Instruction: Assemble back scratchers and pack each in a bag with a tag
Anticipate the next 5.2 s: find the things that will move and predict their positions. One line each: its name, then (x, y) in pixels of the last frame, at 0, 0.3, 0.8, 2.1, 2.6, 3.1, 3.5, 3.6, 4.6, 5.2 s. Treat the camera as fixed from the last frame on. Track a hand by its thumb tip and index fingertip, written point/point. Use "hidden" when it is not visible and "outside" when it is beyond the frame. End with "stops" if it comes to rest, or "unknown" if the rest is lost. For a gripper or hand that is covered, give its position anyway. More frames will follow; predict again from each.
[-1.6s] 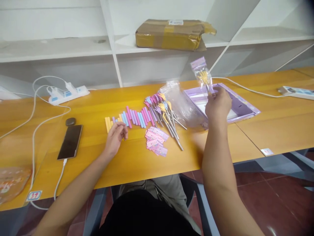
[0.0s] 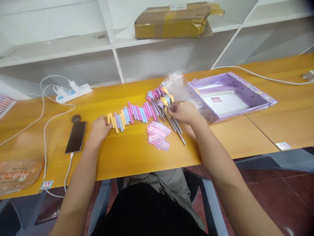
yellow handle grip: (108, 119) (102, 116) (131, 124) (132, 124) (131, 125) (133, 127) (131, 123) (129, 123) (126, 125) (127, 126)
telescopic metal scratcher with yellow claw: (173, 108) (179, 105) (159, 111) (161, 113) (160, 115) (159, 117) (157, 113) (154, 112) (151, 118) (150, 119)
left hand: (110, 124)/(108, 121) (106, 119)/(106, 120) (130, 125)/(132, 125) (129, 125)/(133, 124) (129, 127)/(133, 124) (131, 129)/(135, 125) (128, 126)/(132, 123) (127, 125)/(132, 122) (126, 126)/(130, 124) (128, 127)/(130, 124)
right hand: (167, 110)/(174, 113) (176, 100)/(180, 105) (157, 100)/(162, 108) (165, 101)/(163, 109) (163, 103)/(163, 110) (159, 107)/(159, 114) (164, 103)/(159, 108) (172, 99)/(164, 103) (163, 105)/(163, 112) (160, 107)/(161, 114)

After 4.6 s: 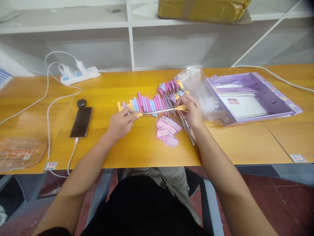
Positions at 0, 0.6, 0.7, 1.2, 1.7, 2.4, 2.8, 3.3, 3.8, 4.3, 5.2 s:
yellow handle grip: (137, 115) (137, 117) (138, 117) (138, 118) (141, 120) (141, 123) (142, 123) (140, 116) hidden hidden hidden
telescopic metal scratcher with yellow claw: (164, 111) (163, 112) (163, 112) (161, 114) (160, 117) (158, 120) (158, 121) (158, 115) (151, 125) (167, 130) (162, 124)
left hand: (136, 117)/(139, 114) (138, 118)/(140, 115) (138, 118)/(141, 115) (140, 119)/(142, 116) (142, 121)/(144, 118) (144, 122)/(145, 120) (145, 123)/(146, 121) (144, 118)/(139, 118) (139, 125)/(134, 127) (92, 134)/(90, 136) (133, 132)/(129, 131)
right hand: (181, 97)/(179, 106) (178, 100)/(175, 108) (176, 100)/(175, 108) (173, 102)/(172, 111) (169, 106)/(168, 115) (166, 109)/(165, 118) (166, 111)/(165, 119) (163, 116)/(159, 116) (169, 125)/(162, 124) (260, 130)/(238, 123) (192, 124)/(182, 115)

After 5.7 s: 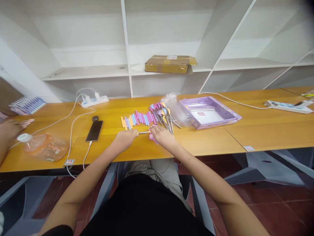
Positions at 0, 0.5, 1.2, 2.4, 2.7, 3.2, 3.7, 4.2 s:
telescopic metal scratcher with yellow claw: (145, 132) (147, 129) (156, 131) (150, 134) (149, 134) (150, 134) (156, 129) (149, 120)
left hand: (137, 136)/(134, 136) (120, 131)/(118, 133) (104, 133)/(102, 135) (141, 134)/(140, 134) (127, 132)/(128, 135) (98, 134)/(98, 136) (112, 132)/(112, 134) (139, 128)/(139, 128)
right hand: (154, 133)/(151, 132) (174, 128)/(166, 124) (214, 130)/(202, 125) (154, 135)/(153, 132) (163, 133)/(162, 130) (196, 130)/(192, 128) (190, 121)/(189, 120) (155, 120)/(153, 116)

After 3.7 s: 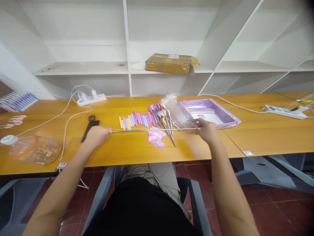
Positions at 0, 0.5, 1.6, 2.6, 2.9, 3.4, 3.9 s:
yellow handle grip: hidden (137, 126) (140, 127) (157, 124) (151, 128) (152, 127) (150, 129)
telescopic metal scratcher with yellow claw: (155, 130) (148, 122) (146, 115) (160, 107) (142, 123) (144, 122) (140, 124)
clear plastic bag: hidden hidden (135, 109) (129, 118) (125, 117) (125, 117) (129, 117)
left hand: (109, 133)/(109, 135) (137, 129)/(137, 129) unknown
right hand: (191, 123)/(189, 122) (155, 122)/(153, 118) (147, 119)/(147, 121) (157, 112)/(155, 116) (147, 125)/(146, 131) (148, 124)/(145, 129) (145, 128)/(141, 125)

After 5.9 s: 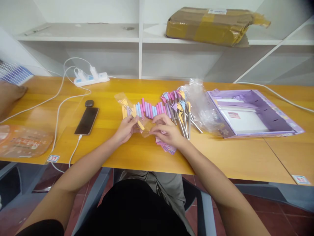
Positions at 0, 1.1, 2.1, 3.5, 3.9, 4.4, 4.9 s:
yellow handle grip: (140, 125) (142, 123) (145, 123) (143, 174) (139, 185) stops
telescopic metal scratcher with yellow claw: (129, 109) (131, 108) (137, 104) (144, 147) (143, 156) (144, 158) (144, 159)
clear plastic bag: (132, 114) (132, 111) (137, 106) (144, 154) (143, 160) (144, 162) (143, 163)
pink paper tag: hidden hidden hidden (161, 129) (161, 128) (153, 124) (151, 125)
left hand: (141, 116)/(140, 120) (151, 131)/(146, 122) (151, 131)/(146, 125) (144, 121)/(140, 127) (148, 127)/(144, 131) (150, 130)/(150, 132) (148, 126)/(147, 133)
right hand: (152, 132)/(150, 133) (150, 127)/(151, 128) (149, 126)/(152, 131) (161, 141)/(161, 134) (161, 134)/(166, 133) (153, 124)/(156, 122) (152, 125)/(153, 122)

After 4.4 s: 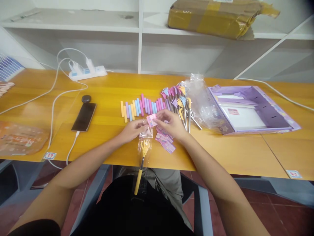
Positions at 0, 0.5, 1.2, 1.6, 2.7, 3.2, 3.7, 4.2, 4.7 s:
telescopic metal scratcher with yellow claw: (144, 155) (143, 156) (142, 157) (141, 156) (139, 154) (139, 154) (139, 153) (139, 156) (145, 148)
pink paper tag: (152, 121) (151, 122) (146, 125) (145, 126) (142, 126) (143, 126) (142, 130) (144, 134) (149, 124)
left hand: (150, 127)/(149, 128) (147, 123)/(146, 129) (145, 120)/(145, 126) (145, 118)/(145, 126) (143, 115)/(143, 120) (142, 115)/(144, 118) (143, 114)/(148, 119) (147, 120)/(149, 123) (152, 132)/(153, 126)
right hand: (152, 120)/(155, 118) (152, 121)/(153, 119) (150, 126)/(145, 123) (150, 126)/(145, 123) (149, 128)/(142, 120) (151, 126)/(142, 118) (149, 125)/(146, 118) (148, 125)/(147, 119) (153, 121)/(150, 121)

